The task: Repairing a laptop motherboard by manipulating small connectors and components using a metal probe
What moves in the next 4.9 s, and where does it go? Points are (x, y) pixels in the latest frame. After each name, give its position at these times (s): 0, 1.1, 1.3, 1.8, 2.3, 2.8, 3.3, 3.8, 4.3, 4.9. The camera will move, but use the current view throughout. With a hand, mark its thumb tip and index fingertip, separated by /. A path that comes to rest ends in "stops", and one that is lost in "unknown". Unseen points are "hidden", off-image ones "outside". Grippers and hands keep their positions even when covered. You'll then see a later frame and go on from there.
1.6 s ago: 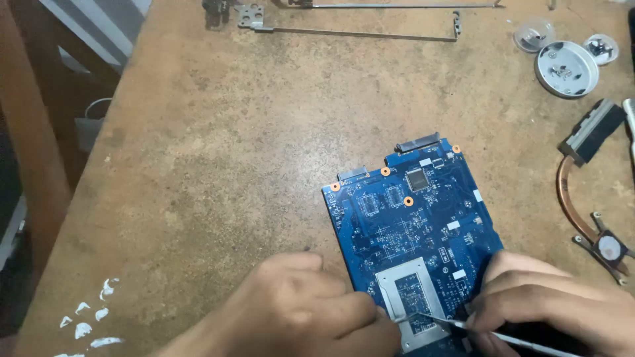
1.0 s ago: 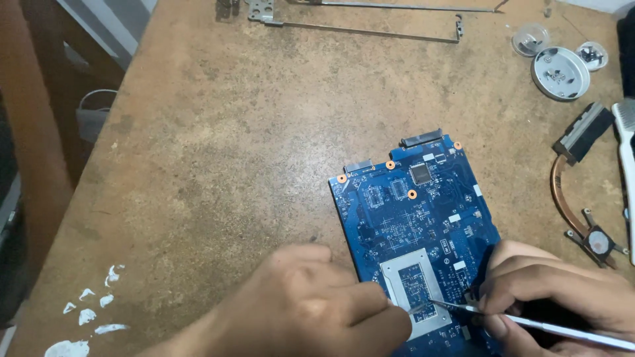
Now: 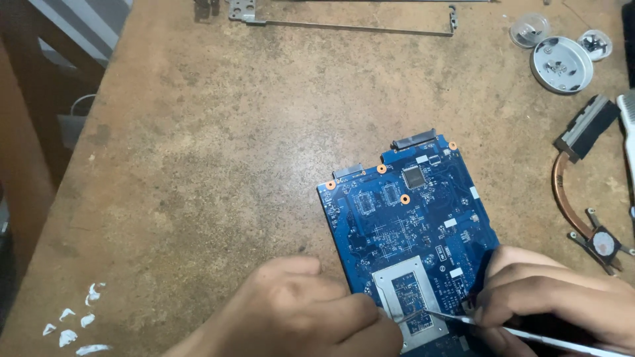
slim metal probe: (536, 338) (473, 337) (451, 346) (542, 351) (544, 346) (534, 344) (532, 342) (534, 343) (531, 333) (527, 331)
metal tweezers: (403, 319) (406, 318) (404, 318) (376, 320) (390, 295) (373, 304) (389, 327) (388, 323) stops
left hand: (369, 300)/(345, 348) (371, 301)/(352, 339) (367, 296)/(352, 332) (365, 325)/(382, 307) (373, 276)/(392, 271) (366, 304)/(334, 309) (376, 314)/(313, 345) (377, 309)/(313, 347) (378, 320)/(318, 342) (373, 327)/(344, 347)
right hand: (478, 332)/(476, 331) (502, 356)/(486, 349) outside/(481, 356) (477, 333)/(474, 329) (504, 339)/(472, 323) (506, 350)/(473, 318) (507, 352)/(477, 316) (514, 351)/(470, 315) (507, 345)/(466, 311) (478, 336)/(459, 314)

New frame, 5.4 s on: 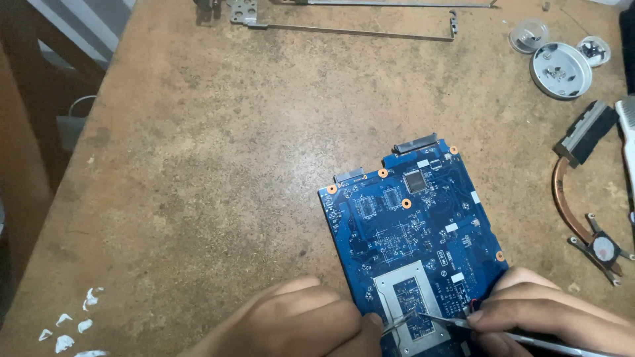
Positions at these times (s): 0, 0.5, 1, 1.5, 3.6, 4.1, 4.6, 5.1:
slim metal probe: (531, 338) (535, 338) (535, 338) (532, 340) hidden (437, 334) (443, 329) (473, 338)

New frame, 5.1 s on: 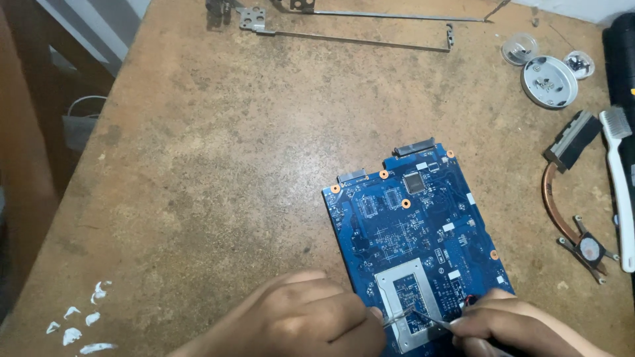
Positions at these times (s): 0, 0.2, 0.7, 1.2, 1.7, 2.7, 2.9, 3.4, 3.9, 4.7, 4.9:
slim metal probe: (466, 334) (496, 339) (508, 343) (514, 342) (517, 340) (521, 339) (527, 339) (528, 342) (526, 336) (530, 332) (531, 332)
left hand: (377, 323)/(350, 344) (379, 325)/(356, 339) (375, 312)/(347, 335) (380, 327)/(354, 339) (379, 324)/(361, 334) (380, 320)/(343, 339) (383, 324)/(344, 340) (386, 328)/(345, 341) (383, 320)/(341, 339) (384, 322)/(346, 338) (387, 327)/(352, 335)
right hand: (469, 351)/(453, 320) (479, 346)/(467, 318) outside/(465, 311) (484, 351)/(457, 303) (491, 351)/(462, 304) (472, 320)/(451, 318) (472, 320)/(456, 316) (472, 321)/(454, 320) (473, 316)/(454, 316) (474, 314)/(457, 308) (473, 314)/(455, 310)

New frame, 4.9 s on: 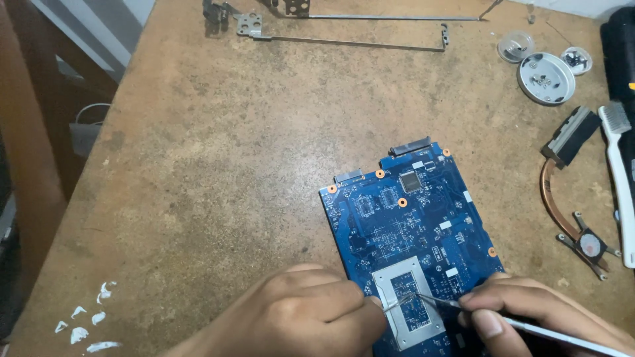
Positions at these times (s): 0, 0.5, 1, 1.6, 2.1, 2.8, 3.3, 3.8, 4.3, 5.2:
slim metal probe: (529, 327) (516, 334) (522, 328) (528, 328) stops
right hand: (472, 310)/(453, 307) (463, 316)/(442, 320) (468, 311)/(451, 309) (471, 308)/(454, 307) (474, 308)/(457, 306) stops

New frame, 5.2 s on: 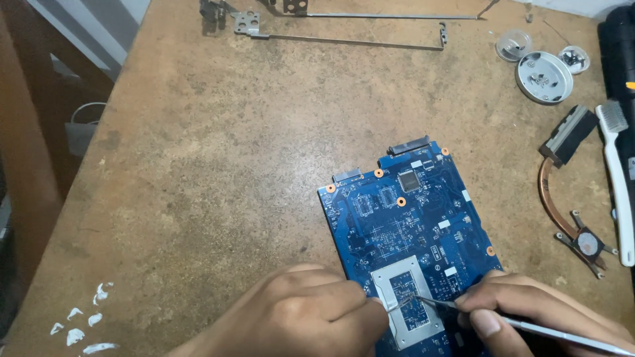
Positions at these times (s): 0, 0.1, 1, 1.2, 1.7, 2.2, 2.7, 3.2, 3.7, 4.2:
right hand: (474, 309)/(458, 307) (473, 307)/(457, 308) (478, 302)/(463, 297) stops

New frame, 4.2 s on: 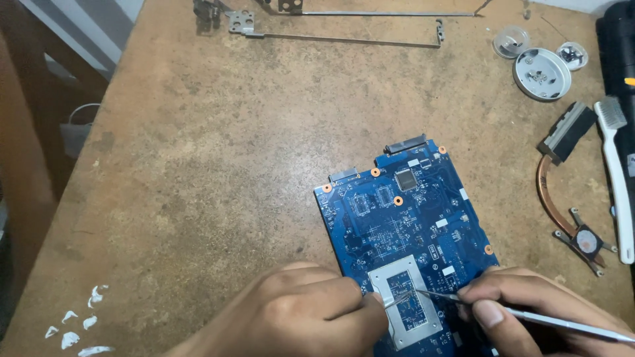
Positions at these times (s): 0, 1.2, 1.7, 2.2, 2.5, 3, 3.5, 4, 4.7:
slim metal probe: (531, 316) (535, 315) (535, 312) (529, 313) (529, 310) (527, 307) (529, 305) (536, 303) (532, 305)
metal tweezers: (392, 303) (397, 309) (400, 311) (402, 317) (402, 315) (399, 318) (398, 309) (397, 317) (398, 309)
left hand: (383, 314)/(345, 330) (376, 323)/(370, 329) (383, 331)/(371, 335) (389, 336)/(372, 341) (382, 337)/(368, 346) (377, 335)/(349, 351) (366, 337)/(345, 346) (373, 335)/(352, 343) (370, 324)/(346, 340)
right hand: (476, 301)/(461, 294) (475, 295)/(460, 289) (473, 295)/(459, 291) (473, 297)/(456, 291) (473, 297)/(458, 291) (471, 292)/(456, 289) (475, 286)/(459, 287) (480, 284)/(465, 286) (481, 289)/(465, 287)

